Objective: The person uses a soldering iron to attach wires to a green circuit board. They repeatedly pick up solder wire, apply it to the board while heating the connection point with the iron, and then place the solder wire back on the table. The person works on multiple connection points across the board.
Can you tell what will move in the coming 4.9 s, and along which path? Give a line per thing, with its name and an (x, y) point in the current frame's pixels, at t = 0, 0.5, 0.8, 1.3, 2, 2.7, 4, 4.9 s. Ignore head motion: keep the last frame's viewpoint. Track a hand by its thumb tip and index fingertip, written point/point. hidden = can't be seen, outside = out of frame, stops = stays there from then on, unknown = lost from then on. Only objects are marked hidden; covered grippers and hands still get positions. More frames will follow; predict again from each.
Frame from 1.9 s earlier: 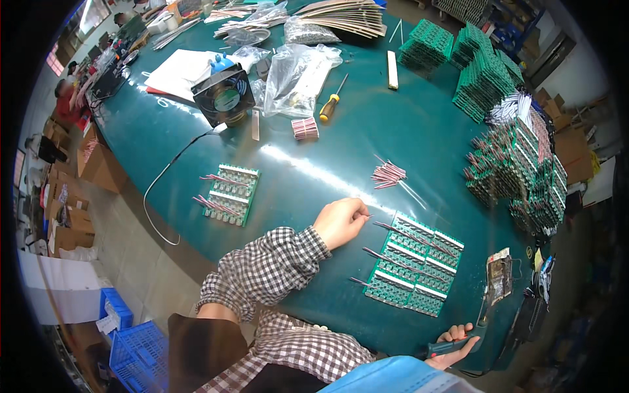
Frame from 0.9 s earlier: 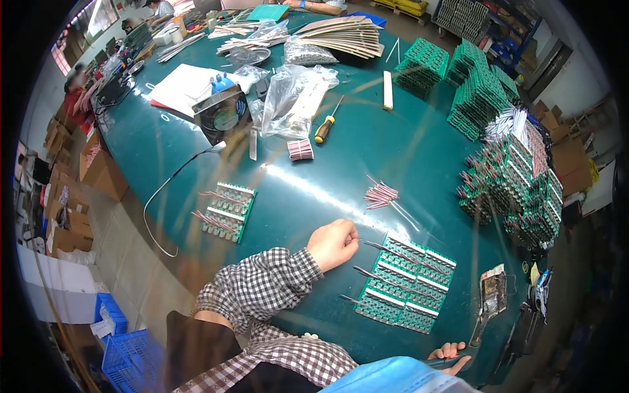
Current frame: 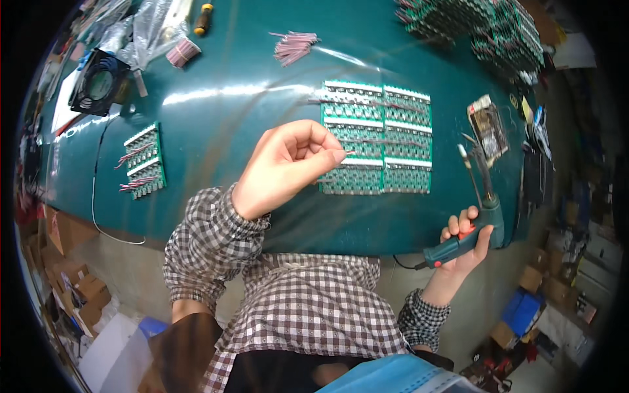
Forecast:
teal soldering gun: (489, 213) (472, 227) (454, 211) (435, 196) (463, 228) (452, 240) (438, 245) (435, 244)
short insulated wire: (348, 152) (362, 178) (370, 192) (382, 215) (327, 173) (330, 181) stops
left hand: (339, 154)/(335, 152) (343, 176)/(340, 172) (360, 205)/(361, 198) (363, 218)/(371, 216) (317, 178)/(316, 173) (331, 180)/(330, 176) stops
right hand: (491, 227)/(472, 211) (473, 246)/(454, 228) (437, 237)/(430, 203) (393, 214)/(411, 188) (462, 253)/(438, 223) (444, 261)/(432, 236) (425, 264)/(420, 240) (420, 265)/(419, 240)

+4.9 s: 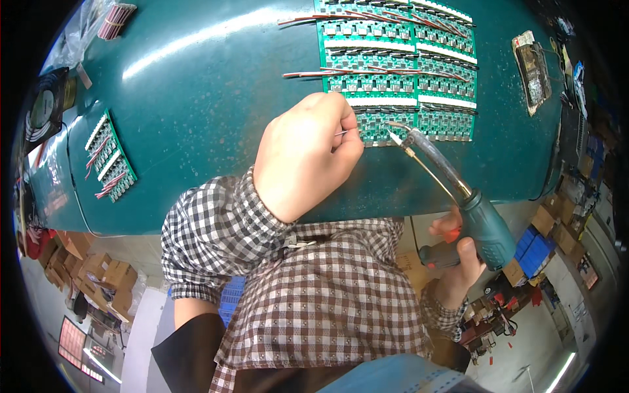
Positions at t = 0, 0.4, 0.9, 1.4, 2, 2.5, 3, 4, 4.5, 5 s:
teal soldering gun: (481, 215) (478, 214) (472, 215) (466, 212) (465, 214) (464, 216) stops
right hand: (462, 243)/(459, 203) (461, 243)/(458, 206) (450, 244)/(452, 210) (441, 241)/(449, 207) (441, 243)/(445, 209) (439, 244)/(446, 210) (434, 245)/(447, 214) (443, 244)/(448, 215) (443, 245)/(445, 216) (441, 247)/(440, 219)

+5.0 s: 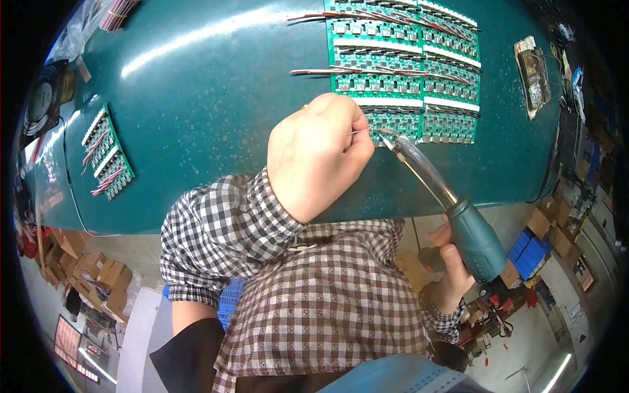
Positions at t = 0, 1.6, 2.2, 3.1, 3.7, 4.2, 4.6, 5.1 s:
right hand: (444, 249)/(442, 221) (444, 247)/(454, 217) (437, 253)/(452, 221) (445, 249)/(444, 221) (441, 248)/(438, 226) (424, 252)/(450, 214) (424, 249)/(448, 215) (449, 251)/(446, 226)

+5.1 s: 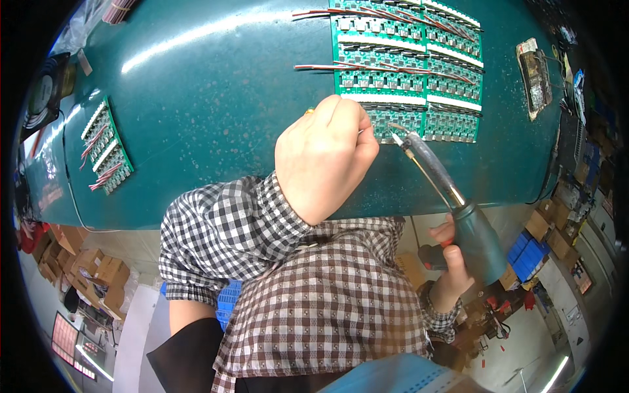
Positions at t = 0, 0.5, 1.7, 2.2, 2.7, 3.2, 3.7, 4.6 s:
teal soldering gun: (473, 224) (507, 209) (510, 198) (508, 215) (503, 225) (498, 222) (486, 219) (474, 215)
short insulated wire: (364, 130) (341, 136) (341, 136) (341, 136) hidden hidden hidden hidden
short insulated wire: hidden hidden (254, 44) (280, 49) hidden hidden hidden hidden
left hand: (357, 129)/(356, 125) (279, 65)/(271, 48) (235, 52)/(223, 49) (269, 60)/(260, 53) (364, 121)/(363, 117) (369, 122)/(367, 120) (370, 122)/(368, 118) (372, 121)/(372, 118)
right hand: (451, 250)/(448, 224) (491, 235)/(486, 196) (498, 224)/(490, 189) (492, 241)/(489, 200) (488, 251)/(479, 215) (477, 249)/(471, 216) (462, 244)/(461, 216) (454, 241)/(454, 210)

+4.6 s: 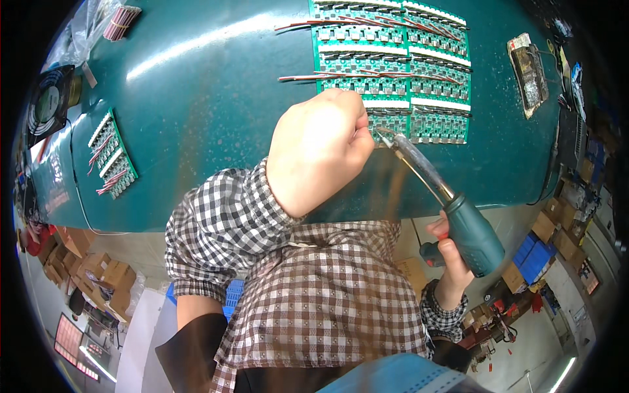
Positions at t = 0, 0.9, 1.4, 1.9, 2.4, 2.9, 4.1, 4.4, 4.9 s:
right hand: (443, 243)/(445, 212) (425, 246)/(449, 210) (426, 245)/(448, 211) (426, 246)/(450, 211) (443, 244)/(446, 215) (442, 244)/(443, 217) (438, 244)/(443, 211) (425, 246)/(447, 212) (424, 246)/(448, 212)

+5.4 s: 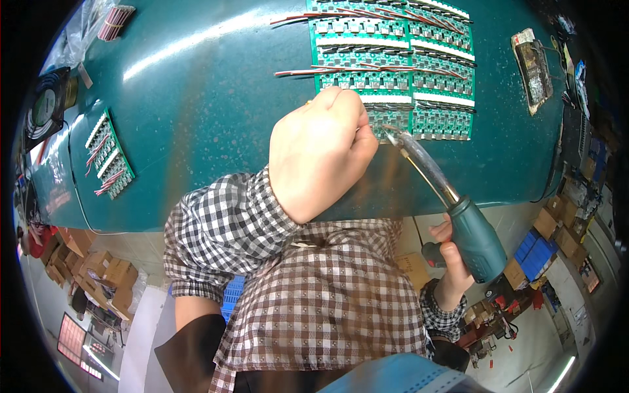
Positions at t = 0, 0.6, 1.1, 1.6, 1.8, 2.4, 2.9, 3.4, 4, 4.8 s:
right hand: (445, 244)/(447, 216) (441, 243)/(444, 213) (425, 244)/(448, 210) (438, 245)/(445, 218) (446, 244)/(444, 219) (432, 245)/(447, 214) (427, 246)/(450, 211) (426, 245)/(448, 211) (426, 247)/(449, 211) (445, 245)/(446, 214)

